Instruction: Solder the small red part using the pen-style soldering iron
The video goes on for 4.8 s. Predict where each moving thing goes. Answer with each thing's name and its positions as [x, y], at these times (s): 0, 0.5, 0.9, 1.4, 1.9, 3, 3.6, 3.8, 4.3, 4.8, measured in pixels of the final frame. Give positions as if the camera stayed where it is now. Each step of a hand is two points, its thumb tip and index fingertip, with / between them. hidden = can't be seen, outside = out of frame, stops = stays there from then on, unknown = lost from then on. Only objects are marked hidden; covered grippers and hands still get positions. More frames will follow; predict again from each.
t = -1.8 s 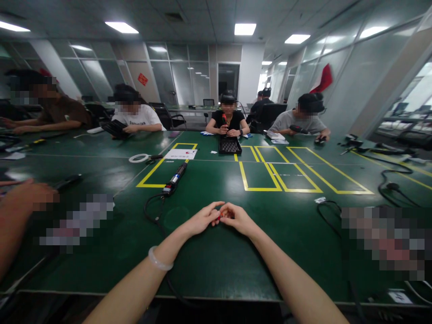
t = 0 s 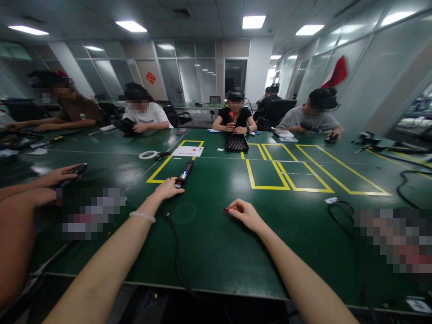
black corded pen-style soldering iron: [184, 175] [208, 185] [229, 195] [230, 195] [223, 189] [185, 172] [182, 176] stops
small red part: [226, 210] [227, 209] [225, 212] [225, 214] [214, 205] hidden [224, 215] [224, 214] [226, 208] [226, 209]
left hand: [184, 190]/[178, 179] [210, 206]/[203, 195] [227, 220]/[223, 205] [231, 219]/[224, 203] [218, 208]/[213, 194] [184, 180]/[181, 180] [228, 211]/[230, 203] [226, 206]/[230, 203] [227, 211]/[228, 209] [216, 207]/[221, 191]

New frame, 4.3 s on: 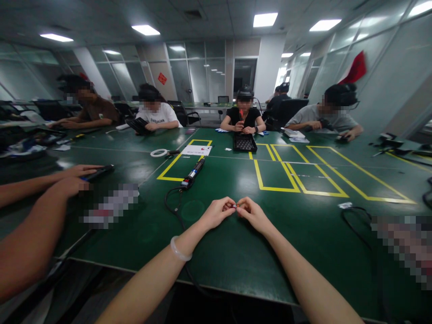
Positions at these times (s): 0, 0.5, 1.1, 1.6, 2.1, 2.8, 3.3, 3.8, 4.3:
black corded pen-style soldering iron: [193, 174] [193, 174] [195, 172] [217, 182] [234, 192] [238, 192] [253, 196] [231, 185] [190, 171]
left hand: [237, 210]/[238, 208] [226, 205]/[230, 190] [194, 187]/[188, 178] [217, 202]/[210, 192] [231, 216]/[225, 203] [241, 211]/[230, 202] [248, 220]/[242, 206] [223, 202]/[220, 189] [186, 184]/[180, 175]
right hand: [237, 209]/[238, 207] [238, 210]/[239, 208] [239, 212]/[240, 210] [239, 211]/[239, 209] [238, 212]/[238, 209] [241, 206]/[240, 212] [252, 198]/[251, 205] [251, 200]/[249, 205] [248, 203]/[246, 208]

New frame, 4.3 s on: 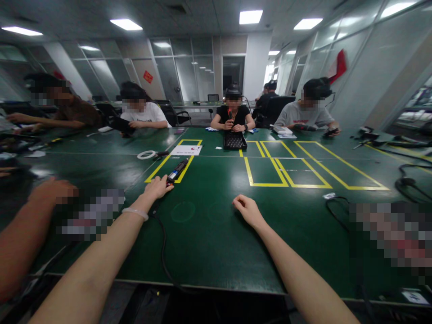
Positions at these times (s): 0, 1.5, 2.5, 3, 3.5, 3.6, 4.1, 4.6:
black corded pen-style soldering iron: [177, 173] [172, 174] [172, 174] [172, 174] [179, 176] [180, 177] [214, 190] [224, 194]
left hand: [174, 186]/[168, 177] [224, 215]/[228, 197] [223, 207]/[224, 205] [177, 186]/[166, 172] unknown
right hand: [235, 201]/[234, 206] [225, 214]/[222, 211] [225, 208]/[226, 206] [227, 208]/[227, 206] [227, 209]/[227, 206] [227, 209]/[227, 207] [225, 210]/[226, 207] [225, 213]/[226, 211]

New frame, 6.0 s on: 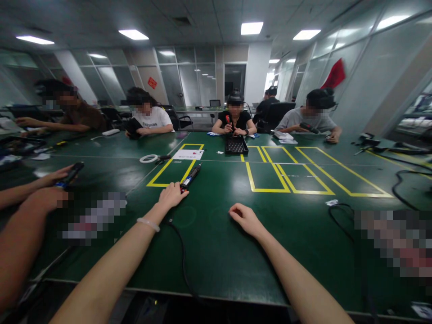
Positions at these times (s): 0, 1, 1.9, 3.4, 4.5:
black corded pen-style soldering iron: [190, 178] [180, 179] [180, 179] [193, 182] [226, 196]
small red part: hidden [200, 192] [226, 215] [225, 214] [222, 216]
left hand: [188, 191]/[180, 186] [200, 185]/[200, 188] [227, 217]/[228, 213] [194, 198]/[186, 190] [224, 221]/[219, 208]

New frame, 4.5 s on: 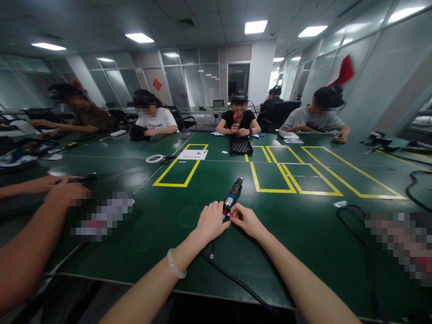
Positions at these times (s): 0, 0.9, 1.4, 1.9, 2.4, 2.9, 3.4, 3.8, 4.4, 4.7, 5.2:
black corded pen-style soldering iron: [232, 196] [233, 195] [212, 184] [188, 175] [188, 174] [186, 178] [186, 178] [186, 178] [189, 175] [199, 181] [227, 194]
small red part: [228, 216] [226, 213] [203, 198] [211, 202] [220, 207] [232, 213] [235, 212] [234, 209] [234, 210] [232, 211] [230, 213]
left hand: [230, 220]/[224, 208] [231, 215]/[223, 207] [208, 200]/[202, 192] [186, 187]/[179, 182] [187, 180]/[183, 182] [237, 209]/[240, 202] [237, 216]/[237, 210] [233, 211]/[233, 208] [190, 190]/[181, 184] [202, 198]/[192, 192] [230, 216]/[220, 207]
right hand: [231, 218]/[231, 215] [238, 208]/[237, 210] [238, 210]/[237, 212] [238, 211]/[236, 214] [237, 212]/[236, 215] [233, 217]/[232, 210] [236, 207]/[238, 216] [236, 212]/[237, 209] [236, 212]/[238, 210] [234, 215]/[235, 212] [233, 216]/[234, 214]

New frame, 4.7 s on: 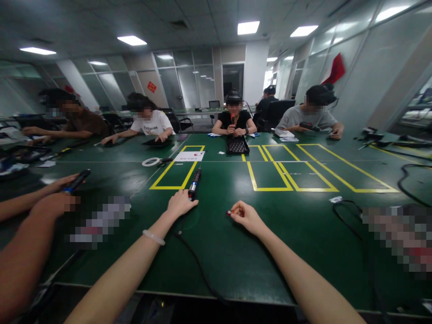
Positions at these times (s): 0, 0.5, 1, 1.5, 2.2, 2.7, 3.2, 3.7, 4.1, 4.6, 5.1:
black corded pen-style soldering iron: [195, 184] [222, 195] [228, 196] [227, 195] [186, 181] [179, 178] stops
small red part: [229, 212] [227, 214] [226, 216] [224, 214] hidden hidden [217, 208] [227, 216] [227, 212] [227, 214] [226, 217]
left hand: [198, 201]/[189, 195] [227, 217]/[217, 208] [230, 220]/[223, 208] [229, 216]/[220, 207] [185, 194]/[177, 186] [177, 192]/[173, 188] [217, 199]/[219, 200] [228, 213]/[231, 205] [228, 215]/[229, 213] [210, 200]/[212, 199] [182, 194]/[172, 188]

